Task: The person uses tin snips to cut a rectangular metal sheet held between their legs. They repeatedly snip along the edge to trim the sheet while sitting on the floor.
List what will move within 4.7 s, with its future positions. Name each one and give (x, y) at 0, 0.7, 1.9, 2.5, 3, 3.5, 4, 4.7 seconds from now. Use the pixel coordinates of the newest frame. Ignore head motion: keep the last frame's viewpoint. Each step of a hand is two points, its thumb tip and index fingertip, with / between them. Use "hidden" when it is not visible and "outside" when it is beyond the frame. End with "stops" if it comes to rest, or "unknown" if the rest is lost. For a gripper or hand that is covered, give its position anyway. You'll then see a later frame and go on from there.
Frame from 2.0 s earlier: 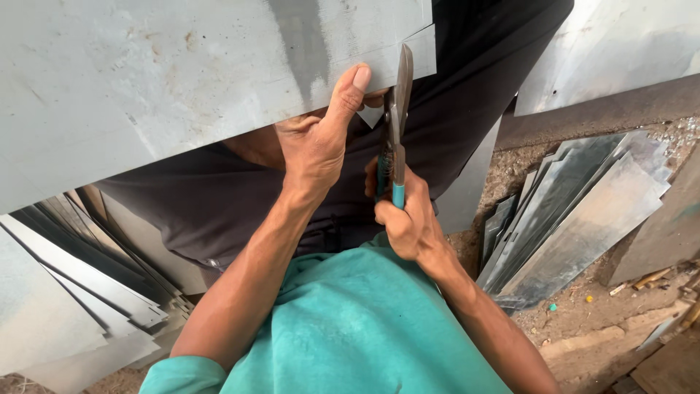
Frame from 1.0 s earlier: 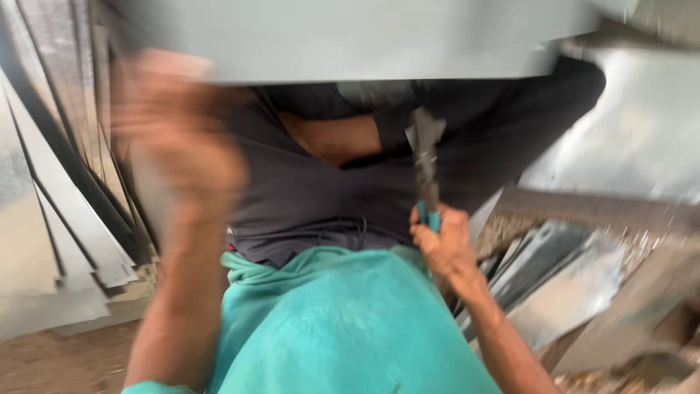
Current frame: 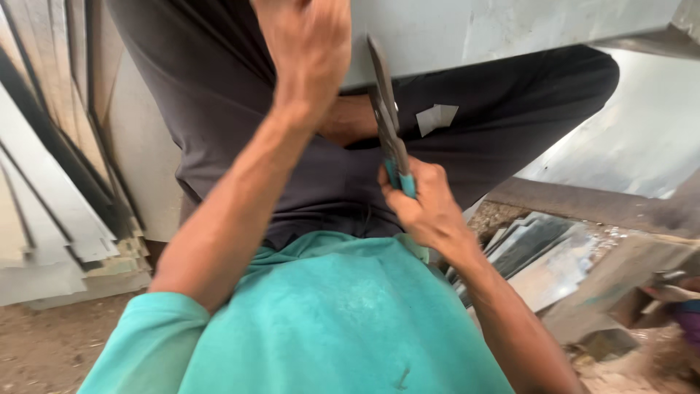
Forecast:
tin snips with teal handles: (390, 126) (465, 158) (431, 118) (396, 105) (400, 139) (382, 124) (381, 125) (457, 155)
gray metal sheet with dark streak: (492, 27) (374, 36) outside outside outside hidden hidden hidden
gray metal sheet with rust specks: hidden hidden outside outside outside outside (461, 12) (334, 52)
left hand: outside/(324, 6) (480, 107)/(478, 97) outside outside (328, 44)/(332, 38) (330, 67)/(332, 63) outside/(298, 25) (462, 105)/(461, 96)
right hand: (398, 197)/(391, 188) (435, 217)/(430, 176) (417, 168)/(414, 161) (399, 157)/(395, 149) (407, 211)/(387, 182) (387, 203)/(370, 162) (400, 195)/(391, 182) (433, 218)/(427, 178)

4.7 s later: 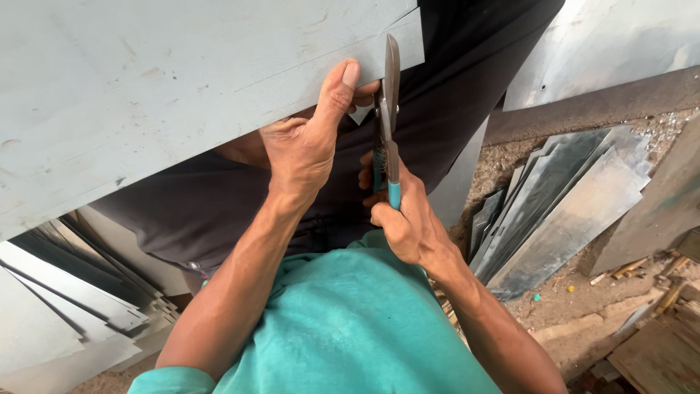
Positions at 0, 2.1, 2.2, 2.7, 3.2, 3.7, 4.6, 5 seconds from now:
tin snips with teal handles: (388, 129) (296, 115) (302, 124) (404, 115) (405, 106) (400, 117) (256, 126) (265, 117)
gray metal sheet with rust specks: (186, 82) hidden hidden (192, 55) (178, 55) (132, 61) outside outside
right hand: (381, 212)/(367, 166) (340, 193)/(331, 185) (349, 199)/(337, 183) (387, 205)/(374, 157) (406, 173)/(404, 158) (410, 178)/(410, 171) (299, 221)/(268, 172) (308, 192)/(299, 187)

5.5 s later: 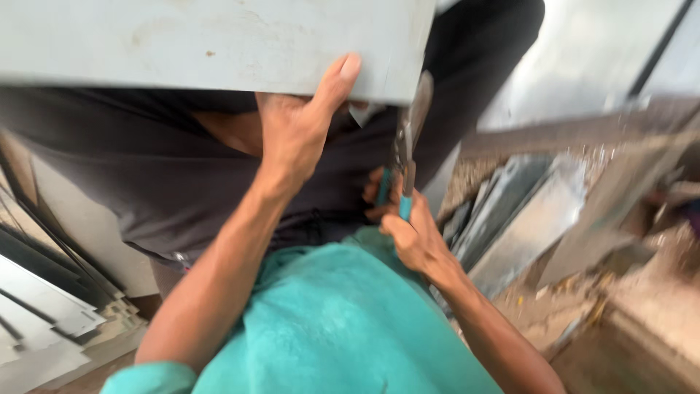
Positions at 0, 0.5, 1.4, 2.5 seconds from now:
tin snips with teal handles: (406, 150) (393, 130) (378, 143) (292, 125)
gray metal sheet with rust specks: (219, 44) (223, 61) (163, 39) outside
left hand: (346, 62)/(348, 67) (377, 77)/(377, 66) outside/(8, 31) outside/(172, 49)
right hand: (381, 214)/(369, 173) (381, 205)/(371, 169) (385, 195)/(383, 191) (318, 195)/(314, 191)

